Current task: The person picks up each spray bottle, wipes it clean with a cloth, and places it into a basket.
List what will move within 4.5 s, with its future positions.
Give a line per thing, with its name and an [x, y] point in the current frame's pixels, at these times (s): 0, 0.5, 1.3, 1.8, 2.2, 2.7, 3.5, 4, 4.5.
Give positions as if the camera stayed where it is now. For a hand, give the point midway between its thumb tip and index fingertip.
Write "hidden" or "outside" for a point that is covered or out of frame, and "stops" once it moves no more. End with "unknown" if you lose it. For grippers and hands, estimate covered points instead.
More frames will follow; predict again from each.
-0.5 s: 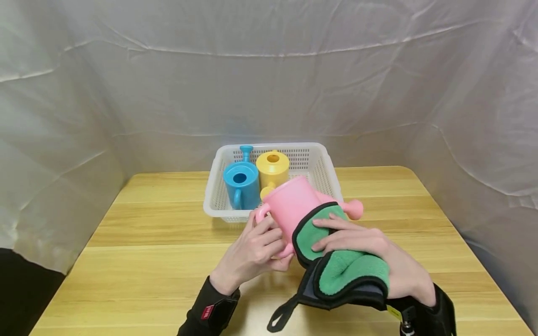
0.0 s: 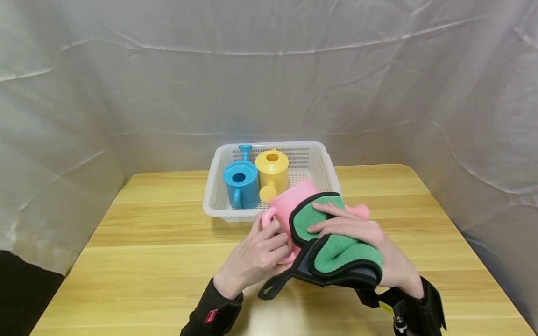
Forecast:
green cloth with black trim: [330, 244] [331, 242] [333, 254] [326, 244] [328, 256] [320, 246] [326, 246] [323, 248] [320, 243]
right hand: [324, 252] [324, 251] [324, 262] [319, 255] [318, 264] [312, 254] stops

